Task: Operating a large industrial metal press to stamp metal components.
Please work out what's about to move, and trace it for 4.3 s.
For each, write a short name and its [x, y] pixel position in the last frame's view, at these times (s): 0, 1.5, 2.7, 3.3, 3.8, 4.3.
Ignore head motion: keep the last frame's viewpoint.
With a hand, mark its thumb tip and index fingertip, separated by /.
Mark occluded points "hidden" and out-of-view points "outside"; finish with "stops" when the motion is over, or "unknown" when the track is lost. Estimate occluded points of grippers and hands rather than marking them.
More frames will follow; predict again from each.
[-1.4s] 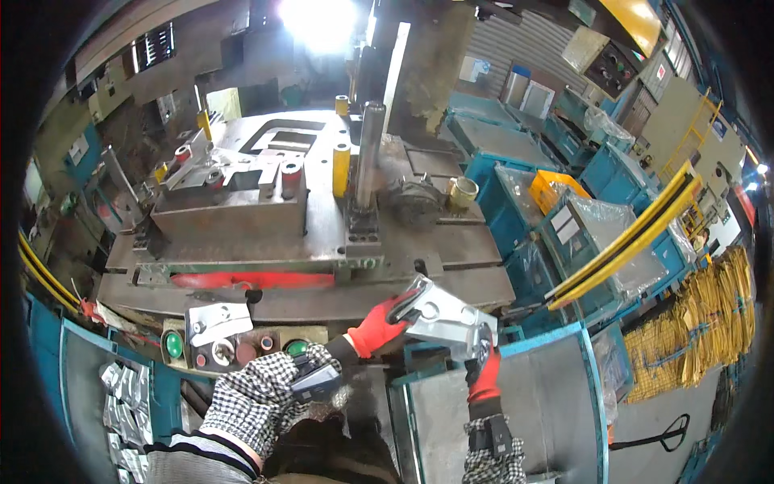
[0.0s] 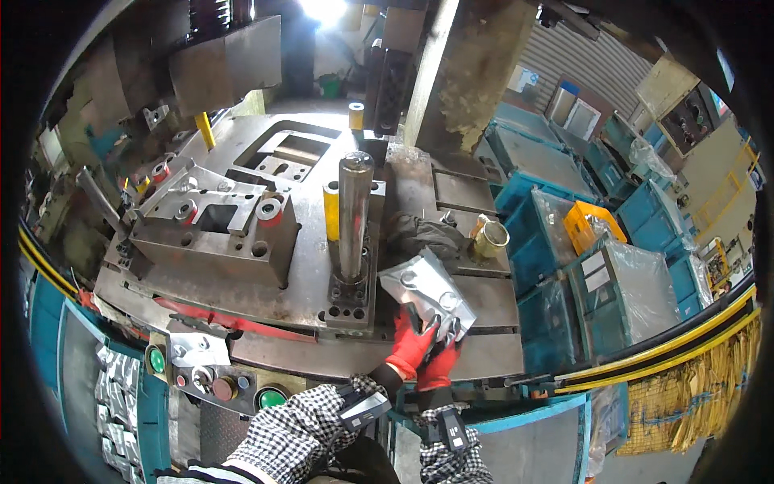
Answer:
stack of silver metal blanks: [426, 290] [423, 274] [376, 295] stops
stamped silver metal plate: hidden hidden [396, 389] [282, 166] [256, 201] [268, 190]
left hand: [434, 321]/[411, 302] [207, 398]/[211, 376] [141, 361]/[143, 351] [136, 369]/[139, 362] [124, 370]/[129, 367] [154, 361]/[152, 348]
right hand: [450, 327]/[453, 317] [390, 303]/[450, 283] [353, 451]/[367, 393] [249, 187]/[262, 146] [231, 189]/[239, 168] [260, 366]/[262, 342]

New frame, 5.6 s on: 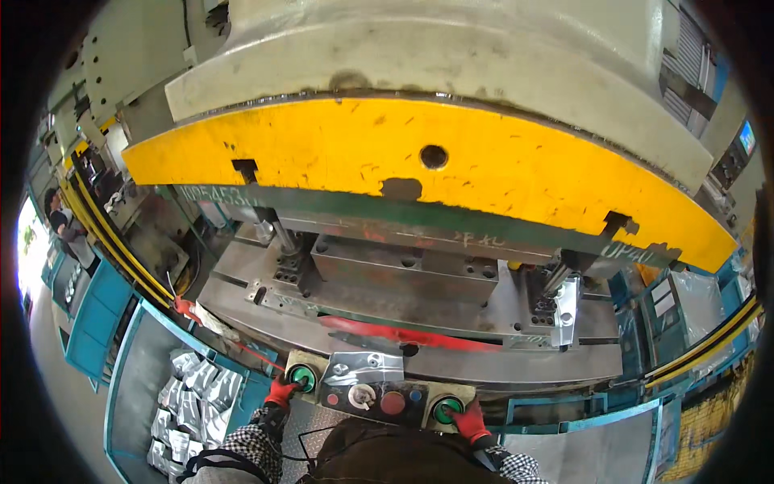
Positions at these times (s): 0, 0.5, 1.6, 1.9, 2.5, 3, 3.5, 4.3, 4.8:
stamped silver metal plate: [423, 224] [423, 224] [442, 187] [354, 310] [370, 368] [359, 356] [379, 365] [367, 364] [367, 364]
stamped silver metal plate: hidden hidden hidden hidden hidden [621, 318] [447, 223] [402, 220] [404, 217]
left hand: [300, 379]/[292, 366] [298, 345]/[293, 334] [432, 215]/[452, 160] [343, 341]/[368, 265] [370, 389]/[382, 342] [375, 370]/[396, 347] [374, 376]/[391, 343] [291, 363]/[270, 334] [296, 384]/[292, 372]
right hand: [441, 410]/[477, 393] [443, 412]/[467, 391] [571, 340]/[591, 328] [554, 315]/[579, 299] [561, 312]/[584, 291] [615, 347]/[620, 332] [466, 262]/[466, 192] [428, 224]/[428, 194] [447, 412]/[460, 391]

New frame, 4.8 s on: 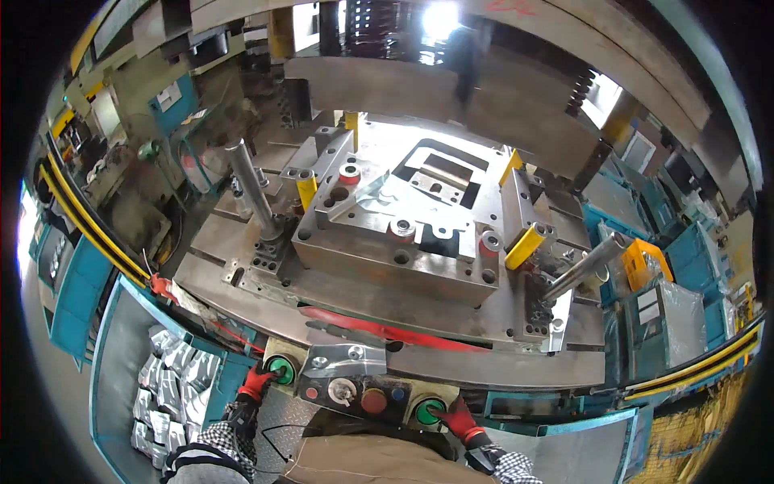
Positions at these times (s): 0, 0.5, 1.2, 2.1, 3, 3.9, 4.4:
stamped silver metal plate: [400, 206] [400, 206] hidden [449, 229] [287, 342] [351, 345] [363, 354]
stamped silver metal plate: hidden hidden hidden hidden hidden [544, 342] [402, 205]
left hand: [273, 370]/[270, 357] [275, 366]/[268, 354] [274, 364]/[272, 354] [427, 230]/[454, 207] [334, 395]/[350, 330] [359, 366]/[384, 333] [355, 372]/[358, 333]
right hand: [430, 411]/[444, 389] [425, 407]/[447, 388] [427, 408]/[445, 390] [472, 436]/[481, 426] [554, 321]/[579, 306] [532, 401]/[558, 320] [439, 224]/[430, 180]

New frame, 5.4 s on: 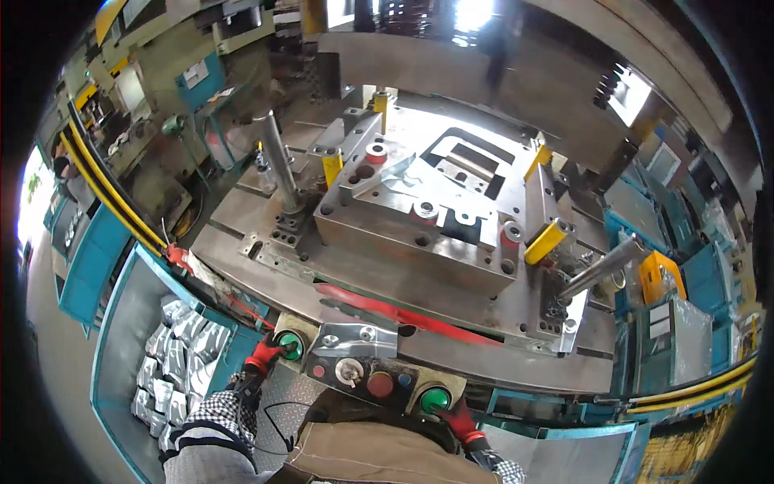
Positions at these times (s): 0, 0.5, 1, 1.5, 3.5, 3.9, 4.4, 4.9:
stamped silver metal plate: [427, 191] [427, 191] [427, 191] [427, 191] [365, 335] [355, 326] [368, 339] [356, 341]
stamped silver metal plate: hidden hidden hidden hidden [622, 321] [509, 255] [412, 183] [410, 184]
left hand: [282, 344]/[277, 327] [284, 339]/[277, 322] [285, 338]/[281, 321] [274, 327]/[268, 318] [370, 348]/[394, 317] [366, 355]/[387, 320] [371, 358]/[391, 321] [344, 352]/[357, 315]
right hand: [434, 408]/[450, 387] [426, 403]/[441, 384] [424, 404]/[440, 384] [441, 404]/[449, 386] [595, 345]/[625, 330] [507, 304]/[544, 225] [449, 206]/[441, 165] [450, 222]/[457, 189]

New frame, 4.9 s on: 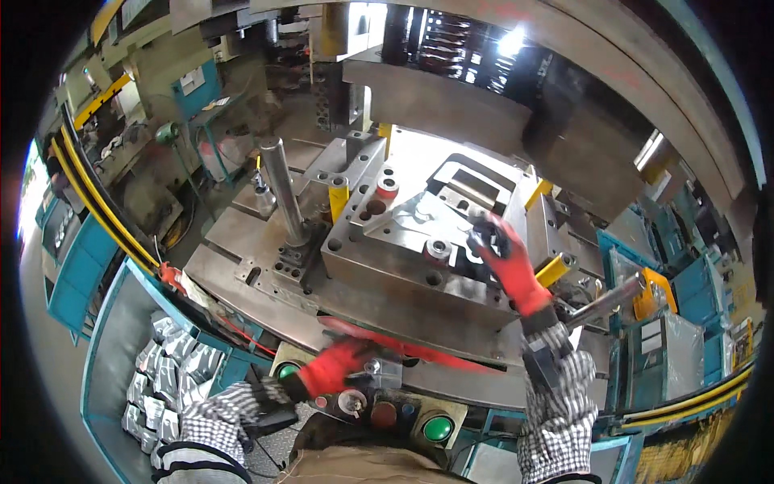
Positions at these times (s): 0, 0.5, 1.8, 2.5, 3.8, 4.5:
stamped silver metal plate: [432, 223] [432, 223] hidden [472, 247] [367, 367] [380, 366]
stamped silver metal plate: hidden hidden hidden hidden [632, 349] [457, 216]
left hand: [355, 384]/[369, 348] [284, 372]/[280, 360] [289, 367]/[283, 367] [453, 255]/[478, 222] [369, 385]/[394, 349] [377, 388]/[402, 352]
right hand: [467, 263]/[473, 228] [441, 435]/[452, 412] [445, 431]/[452, 412] [554, 351]/[577, 337] [604, 378]/[621, 362] [491, 254]/[488, 195]

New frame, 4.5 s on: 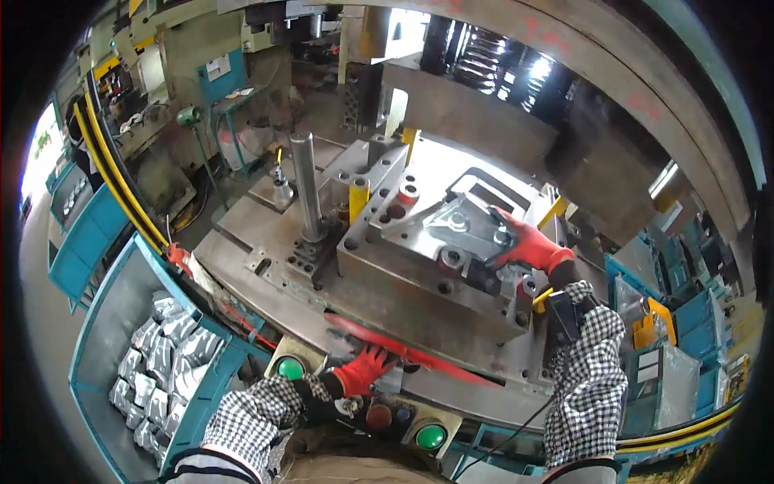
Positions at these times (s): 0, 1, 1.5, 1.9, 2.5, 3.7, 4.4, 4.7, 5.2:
stamped silver metal plate: [462, 226] [457, 242] [457, 242] [457, 242] hidden [533, 234] [364, 374] [371, 369] [371, 367]
stamped silver metal plate: hidden hidden hidden hidden hidden hidden hidden [597, 343] [536, 314]
left hand: [369, 392]/[395, 357] [281, 352]/[273, 326] [272, 370]/[266, 355] [280, 365]/[272, 350] [281, 366]/[276, 352] [492, 262]/[528, 211] [365, 393]/[387, 358] [374, 380]/[400, 351] [367, 383]/[397, 356]
right hand: [490, 266]/[491, 209] [472, 446]/[474, 426] [420, 436]/[440, 420] [421, 434]/[442, 420] [425, 436]/[437, 421] [553, 417]/[572, 409] [554, 357]/[582, 342] [583, 367]/[606, 358] [518, 360]/[574, 292]

